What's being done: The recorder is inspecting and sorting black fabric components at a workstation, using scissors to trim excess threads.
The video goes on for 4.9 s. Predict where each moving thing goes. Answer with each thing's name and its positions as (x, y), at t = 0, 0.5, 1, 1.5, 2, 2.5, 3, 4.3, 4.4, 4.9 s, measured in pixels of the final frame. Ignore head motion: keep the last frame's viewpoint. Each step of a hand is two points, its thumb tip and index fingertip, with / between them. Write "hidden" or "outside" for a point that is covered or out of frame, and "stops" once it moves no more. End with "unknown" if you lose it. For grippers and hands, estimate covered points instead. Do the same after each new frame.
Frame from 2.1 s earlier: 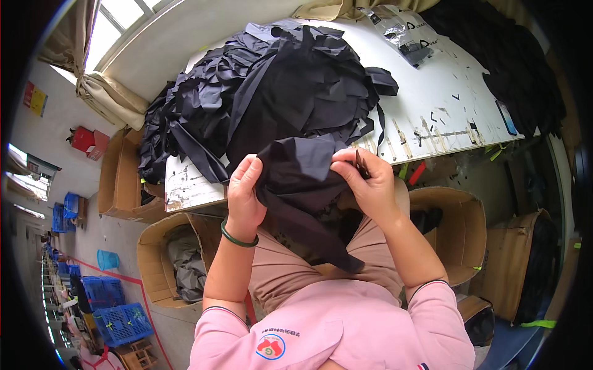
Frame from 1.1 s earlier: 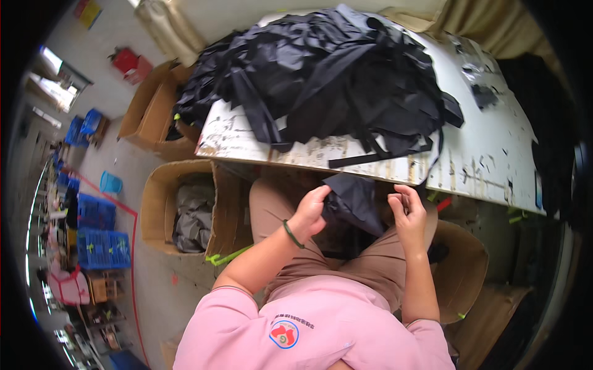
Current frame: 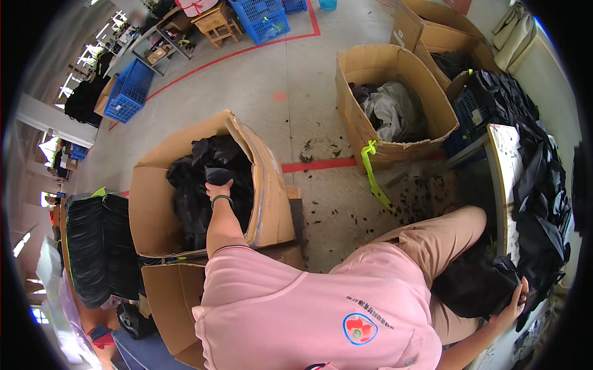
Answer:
metal thread snips: (523, 298) (520, 309) (513, 332) (506, 336) (509, 334) (515, 331) (513, 332) (507, 318) (503, 312) (498, 309)
black fabric piece with strap: (477, 287) (474, 293) (476, 307) (486, 315) (479, 311) (481, 306) (492, 312) (501, 306) (498, 303) (494, 298)
black fabric piece with strap: (218, 174) (194, 135) (186, 67) (217, 73) (215, 82) (180, 130) (209, 159) hidden hidden hidden
left hand: (227, 178)/(205, 180) (198, 128)/(202, 144) (125, 49)/(129, 60) (137, 71)/(146, 74) (119, 92)/(129, 99) (93, 171)/(102, 169) (142, 104)/(131, 120) (501, 292)/(504, 293) stops
right hand: (522, 287)/(525, 279) (520, 301)/(523, 293) (511, 316)/(517, 309) (499, 326)/(515, 313) (506, 323)/(521, 309) (513, 321)/(526, 307) (504, 323)/(521, 310) (508, 311)/(514, 311) (504, 307)/(507, 307) (498, 305)/(499, 306)

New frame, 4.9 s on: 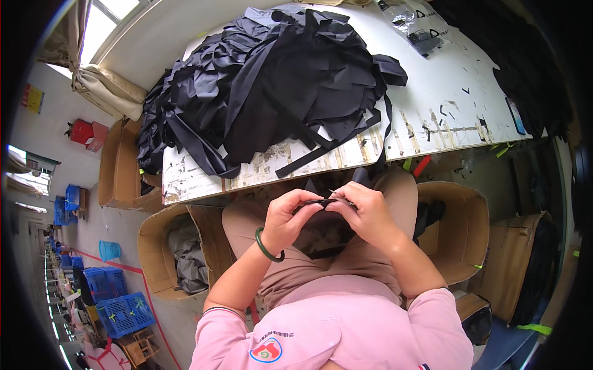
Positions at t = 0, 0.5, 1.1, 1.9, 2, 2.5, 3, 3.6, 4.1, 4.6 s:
metal thread snips: (343, 199) (344, 200) (345, 201) (344, 199) (339, 202) (322, 224) stops
black fabric piece with strap: (322, 217) (320, 227) (322, 235) (324, 228) (317, 219) (316, 206) stops
left hand: (317, 208)/(318, 200) (311, 209)/(312, 206) (317, 230)/(318, 224) (320, 227)/(323, 220) (310, 220)/(308, 215) (311, 222)/(307, 217) (309, 222)/(306, 218) (311, 224)/(308, 219) (313, 225)/(310, 220) (315, 228)/(312, 223)
right hand: (334, 205)/(338, 200) (326, 215)/(329, 208) (327, 216)/(330, 208) (321, 212)/(332, 188) (328, 217)/(337, 201) (314, 236)/(325, 239) (311, 241)/(325, 240) (314, 238)/(325, 238) (313, 238)/(328, 232) (317, 238)/(329, 229)

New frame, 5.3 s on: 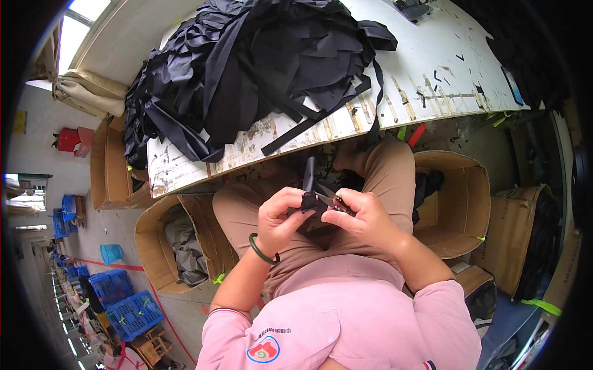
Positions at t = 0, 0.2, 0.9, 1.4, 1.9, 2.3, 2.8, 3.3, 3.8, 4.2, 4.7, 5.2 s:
metal thread snips: (334, 202) (338, 204) (335, 210) (341, 221) (337, 230) (336, 232) (338, 235) (336, 213) (336, 213) (338, 216) (354, 200) (530, 241)
black fabric piece with strap: (313, 205) (314, 208) (323, 216) (325, 238) (323, 248) (320, 252) (319, 253) (319, 209) (321, 211) (324, 214) (336, 222) (480, 243)
left hand: (310, 214)/(311, 208) (309, 216)/(311, 209) (317, 226)/(320, 221) (309, 237)/(314, 235) (310, 245)/(314, 243) (310, 247)/(311, 246) (311, 249)/(315, 248) (316, 214)/(319, 207) (319, 219)/(322, 213) (323, 221)/(324, 216) (332, 224)/(336, 218) (390, 228)/(398, 216)
right hand: (325, 216)/(339, 213) (333, 220)/(347, 214) (334, 228)/(349, 214) (344, 239)/(355, 223) (340, 246)/(353, 228) (340, 247)/(353, 230) (338, 251)/(348, 233) (333, 231)/(350, 215) (334, 231)/(349, 216) (336, 229)/(353, 217) (342, 218)/(345, 207) (524, 235)/(518, 234)

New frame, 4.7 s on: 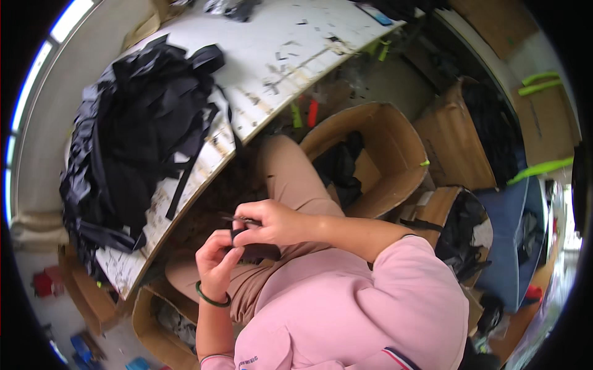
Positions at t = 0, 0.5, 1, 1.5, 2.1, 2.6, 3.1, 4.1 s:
metal thread snips: (245, 221) (464, 139) (467, 186) (474, 184) (486, 179) (439, 158) (417, 169) (455, 241)
black fabric piece with strap: (252, 244) (400, 181) (457, 245) (457, 245) hidden hidden hidden hidden
black fabric piece with strap: hidden hidden hidden (463, 253) (476, 178) (375, 168) (358, 160) (307, 192)
left hand: (241, 251)/(241, 244) (298, 223)/(299, 208) (300, 202)/(303, 197) (292, 193)/(292, 191) (316, 194)/(317, 190) (351, 186)/(353, 172) (351, 178)/(350, 163) (284, 175)/(288, 168)
right hand: (241, 243)/(242, 231) (449, 139)/(443, 142) (466, 194)/(464, 196) (450, 271)/(446, 272) (474, 177)/(475, 170) (418, 173)/(412, 161) (397, 184)/(393, 174) (451, 243)/(449, 242)

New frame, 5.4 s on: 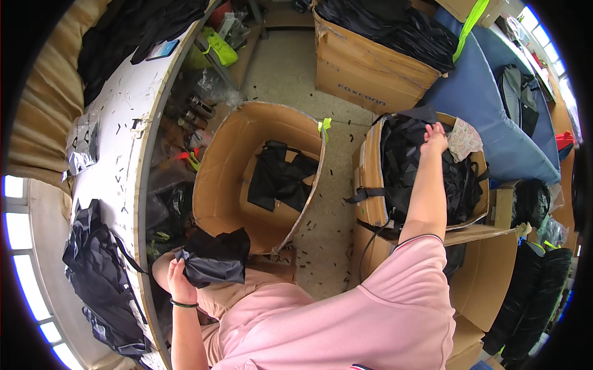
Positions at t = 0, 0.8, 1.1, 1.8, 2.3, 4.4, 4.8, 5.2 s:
metal thread snips: (433, 128) (324, 9) (64, 141) hidden hidden (42, 247) (23, 212) (72, 218)
black fabric piece with strap: (215, 259) (207, 267) (204, 275) (150, 276) (135, 282) outside (129, 361) (140, 308)
black fabric piece with strap: (415, 118) (250, 116) (86, 237) (149, 297) (150, 303) (78, 288) (79, 266) (88, 259)
left hand: (181, 262)/(180, 260) (180, 266)/(168, 253) (182, 271)/(171, 254) (150, 263)/(151, 245) (132, 275)/(132, 250) unknown
right hand: (437, 125)/(437, 123) (295, 24)/(276, 13) (71, 161)/(68, 159) (154, 306)/(160, 310) (164, 294)/(162, 290) (51, 263)/(49, 255) (25, 228)/(27, 223) (72, 231)/(73, 222)

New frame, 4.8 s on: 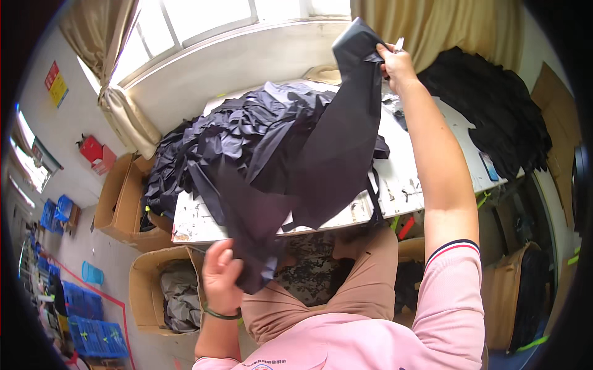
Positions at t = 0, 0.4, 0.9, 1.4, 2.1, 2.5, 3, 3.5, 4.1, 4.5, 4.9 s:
metal thread snips: (397, 46) (390, 126) (364, 242) (380, 234) (347, 256) (344, 260) (347, 253) (348, 246) (327, 269) stops
black fabric piece with strap: (250, 227) (323, 231) (327, 261) (337, 256) (332, 253) (326, 266) (329, 274) (324, 264) (320, 250) (320, 252) (323, 254)
black fabric piece with strap: (341, 134) (343, 143) (337, 178) stops
left hand: (244, 264)/(229, 237) (308, 254)/(302, 238) (309, 249)/(301, 230) (315, 266)/(316, 248) (314, 259)/(314, 254) (317, 262)/(317, 255) (321, 274)/(324, 269) (316, 270)/(315, 266) (315, 268)/(315, 263) (316, 271)/(318, 266) (318, 274)/(320, 268)
right hand: (376, 45)/(376, 46) (375, 124)/(378, 122) (351, 247)/(353, 232) (364, 238)/(365, 229) (334, 258)/(336, 253) (330, 263)/(334, 259) (331, 261)/(332, 256) (337, 255)/(344, 240) (321, 276)/(324, 280) stops

